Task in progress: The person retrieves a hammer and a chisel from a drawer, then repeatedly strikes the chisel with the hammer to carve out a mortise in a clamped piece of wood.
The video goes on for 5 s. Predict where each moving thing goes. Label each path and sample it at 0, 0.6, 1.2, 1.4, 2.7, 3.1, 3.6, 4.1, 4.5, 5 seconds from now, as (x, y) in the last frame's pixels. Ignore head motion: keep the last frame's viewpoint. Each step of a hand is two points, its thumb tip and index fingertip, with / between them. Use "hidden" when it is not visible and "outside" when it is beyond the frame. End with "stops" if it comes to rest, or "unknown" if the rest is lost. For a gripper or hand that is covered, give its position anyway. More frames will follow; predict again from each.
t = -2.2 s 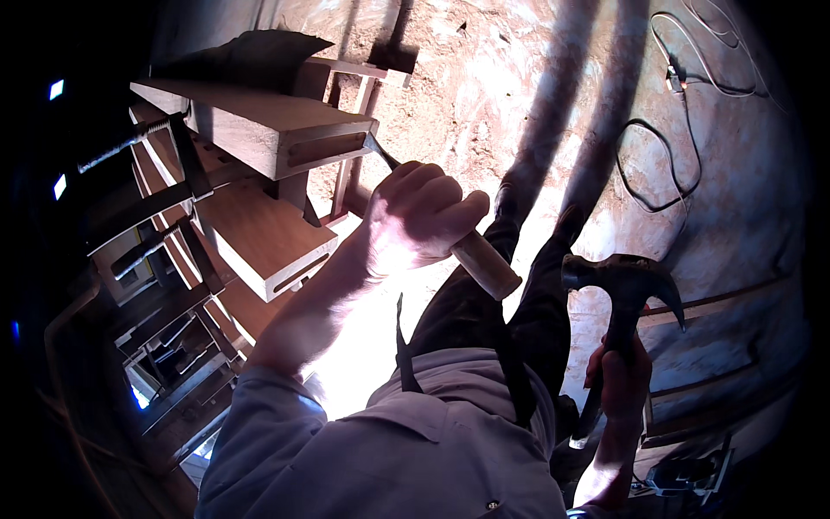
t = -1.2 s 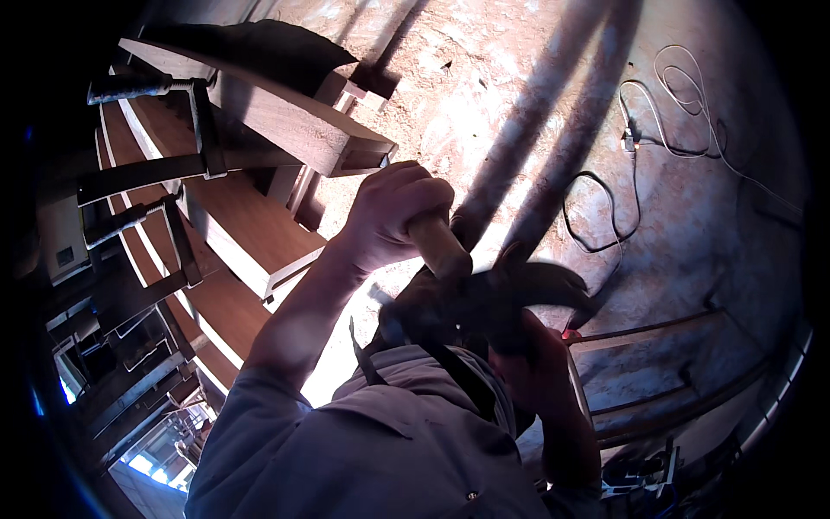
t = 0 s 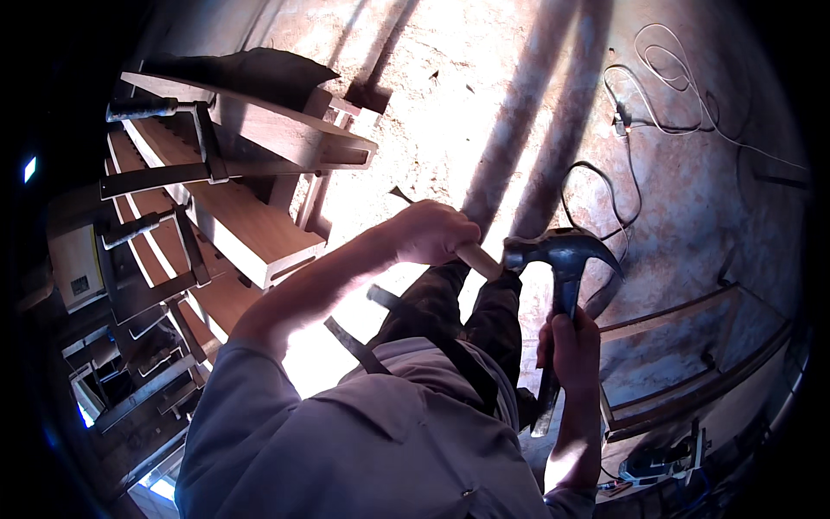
wooden-handled chisel: (446, 234) (435, 275) (436, 352) (431, 344) (351, 215) (360, 184) (349, 183) (347, 169) (334, 165) (323, 168)
claw hammer: (563, 305) (594, 318) (553, 327) (572, 328) (512, 140) (508, 143) (517, 108) (552, 108) (509, 143) (526, 149)
left hand: (464, 250)/(462, 243) (460, 281)/(454, 273) (463, 347)/(459, 349) (493, 376)/(492, 372) (312, 242)/(317, 181) (336, 188)/(323, 178) (335, 172)/(319, 178) (379, 142)/(344, 154) (362, 134)/(339, 145) (348, 133)/(328, 151)
right hand: (555, 317)/(546, 324) (567, 327)/(576, 324) (550, 337)/(554, 329) (580, 342)/(578, 335) (504, 147)/(513, 148) (502, 149)/(510, 153) (522, 121)/(525, 125) (520, 129)/(518, 65) (506, 167)/(497, 114) (505, 174)/(496, 122)

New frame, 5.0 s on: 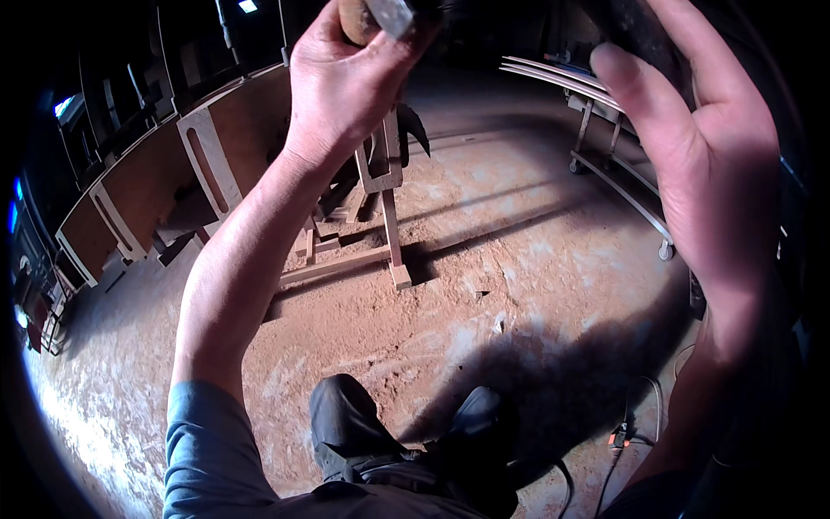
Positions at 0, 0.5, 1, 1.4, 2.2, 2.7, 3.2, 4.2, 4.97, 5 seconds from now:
wooden-handled chisel: (366, 39) (374, 54) (372, 56) (369, 43) (314, 85) (320, 259) stops
claw hammer: (635, 39) (645, 54) (637, 40) (710, 215) (633, 205) (580, 320) (526, 361) (524, 366) stops
left hand: (422, 27)/(387, 38) (422, 45)/(394, 49) (425, 44)/(393, 53) (424, 29)/(388, 39) outside (370, 240)/(354, 228) (342, 266)/(316, 234) (335, 252)/(327, 228) stops
right hand: (597, 50)/outside (574, 58)/outside (549, 27)/outside (517, 1)/outside (614, 241)/(633, 177) (559, 353)/(584, 300) (515, 388)/(530, 359) (516, 392)/(528, 366) stops

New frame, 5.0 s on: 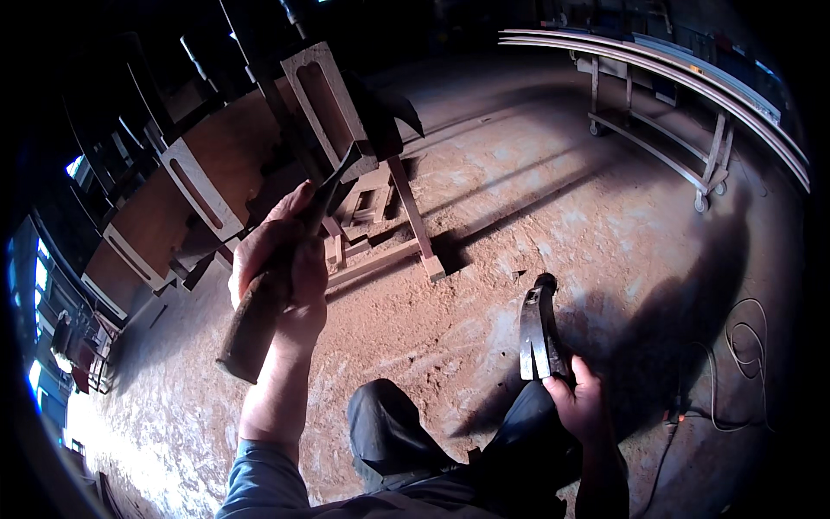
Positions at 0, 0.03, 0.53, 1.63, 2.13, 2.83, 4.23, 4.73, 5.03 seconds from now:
wooden-handled chisel: (285, 259) (286, 260) (291, 261) (297, 262) (320, 269) (359, 281) (257, 118) (450, 212) (450, 217)
claw hammer: (551, 350) (551, 350) (541, 352) (470, 398) (425, 429) (413, 450) (483, 403) (532, 418) (570, 429)
left hand: (305, 242)/(293, 221) (304, 242)/(292, 221) (308, 244)/(293, 222) (323, 239)/(322, 229) (344, 235)/(323, 213) (393, 235)/(366, 228) (268, 117)/(264, 86) (496, 215)/(497, 198) (501, 232)/(503, 219)
right hand: (546, 379)/(556, 350) (546, 379)/(556, 350) (525, 387)/(532, 366) (454, 425)/(445, 389) (419, 453)/(398, 420) (416, 464)/(395, 420) (480, 426)/(480, 419) (525, 434)/(516, 418) (547, 446)/(548, 422)

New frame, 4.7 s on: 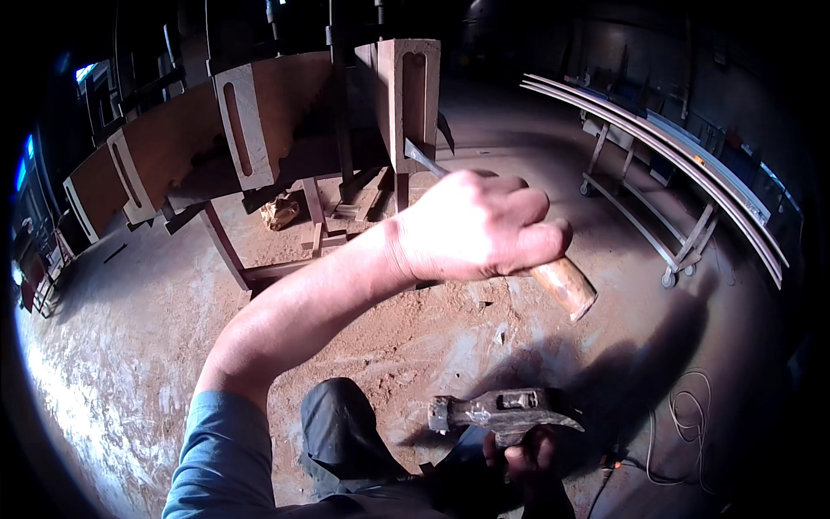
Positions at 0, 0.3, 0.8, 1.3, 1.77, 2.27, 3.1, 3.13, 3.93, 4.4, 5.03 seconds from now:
wooden-handled chisel: (503, 228) (500, 232) (517, 213) (523, 202) (523, 205) (514, 220) (484, 241) (486, 244) (410, 55) (407, 39) (436, 32)
claw hammer: (510, 428) (538, 444) (536, 437) (539, 432) (543, 424) (587, 421) (562, 416) (562, 428) (577, 385) (579, 367) (656, 148)
left hand: (539, 241)/(548, 228) (538, 256)/(548, 245) (551, 217)/(566, 204) (557, 203)/(566, 189) (553, 202)/(564, 188) (547, 212)/(540, 199) (507, 239)/(500, 233) (509, 241)/(500, 235) (469, 82)/(438, 38) outside (494, 15)/(463, 10)
right hand: (503, 442)/(492, 428) (515, 457)/(519, 435) (519, 462)/(517, 436) (527, 452)/(525, 421) (529, 436)/(517, 419) (569, 428)/(557, 404) (535, 403)/(537, 369) (520, 404)/(533, 370) (579, 398)/(555, 378) (550, 393)/(556, 362) (655, 157)/(657, 120)

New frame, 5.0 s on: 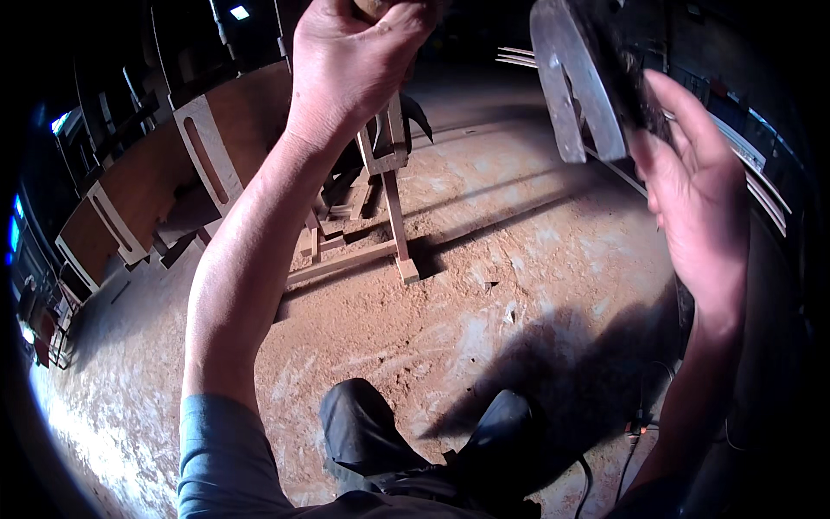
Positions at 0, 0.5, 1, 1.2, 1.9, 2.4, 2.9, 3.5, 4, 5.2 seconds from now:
wooden-handled chisel: (375, 26) (366, 30) (349, 27) (321, 37) (353, 34) (338, 39) (358, 36) (375, 32) outside (435, 181)
claw hammer: (635, 110) (669, 80) outside outside (678, 97) (449, 27) (663, 65) (705, 77) (667, 178) (548, 339)
left hand: outside (420, 6)/(395, 16) (400, 1)/(374, 10) (355, 0)/(351, 2) outside outside outside outside/(393, 3) unknown
right hand: (636, 121)/(633, 78) outside outside outside/(557, 2) outside/(599, 3) outside/(544, 16) outside outside (648, 166)/(634, 155) (547, 351)/(541, 333)

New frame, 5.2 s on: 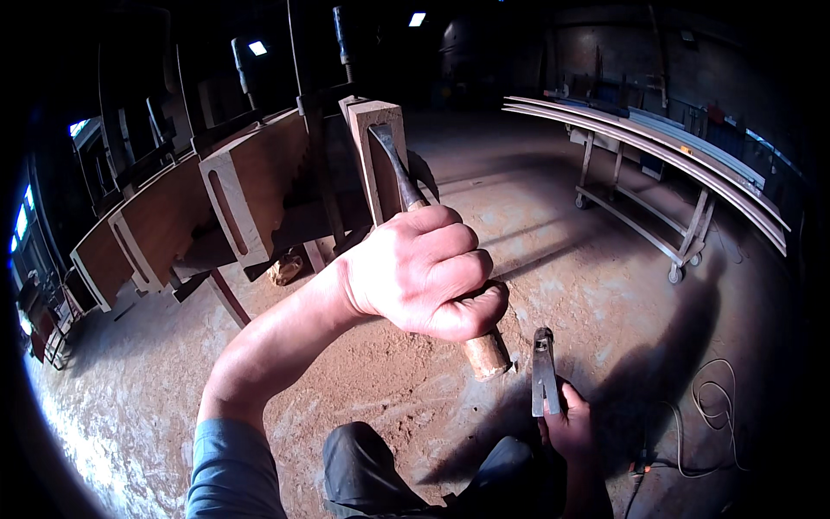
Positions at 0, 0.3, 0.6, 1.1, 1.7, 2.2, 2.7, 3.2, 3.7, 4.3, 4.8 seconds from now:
wooden-handled chisel: (441, 253) (436, 250) (431, 249) (431, 249) (436, 250) (445, 245) (455, 232) (457, 227) (463, 220) (473, 202) (481, 164)
claw hammer: (547, 389) (546, 393) (545, 396) (549, 394) (615, 379) (585, 424) (585, 431) (581, 437) (590, 442) (612, 446) (652, 409)
left hand: (479, 285)/(495, 287) (477, 280)/(492, 283) (473, 277)/(490, 279) (469, 272)/(487, 274) (476, 258)/(489, 258) (486, 246)/(485, 241) (499, 239)/(490, 229) (501, 244)/(498, 230) (504, 226)/(500, 211) (525, 207)/(510, 182) (529, 187)/(508, 139)
right hand: (546, 400)/(541, 383) (541, 404)/(538, 385) (539, 407)/(537, 390) (537, 409)/(540, 405) (590, 406)/(590, 356) (549, 443)/(548, 411) (550, 461)/(536, 399) (552, 473)/(556, 403) (550, 482)/(557, 411) (557, 499)/(590, 407) (676, 432)/(637, 387)

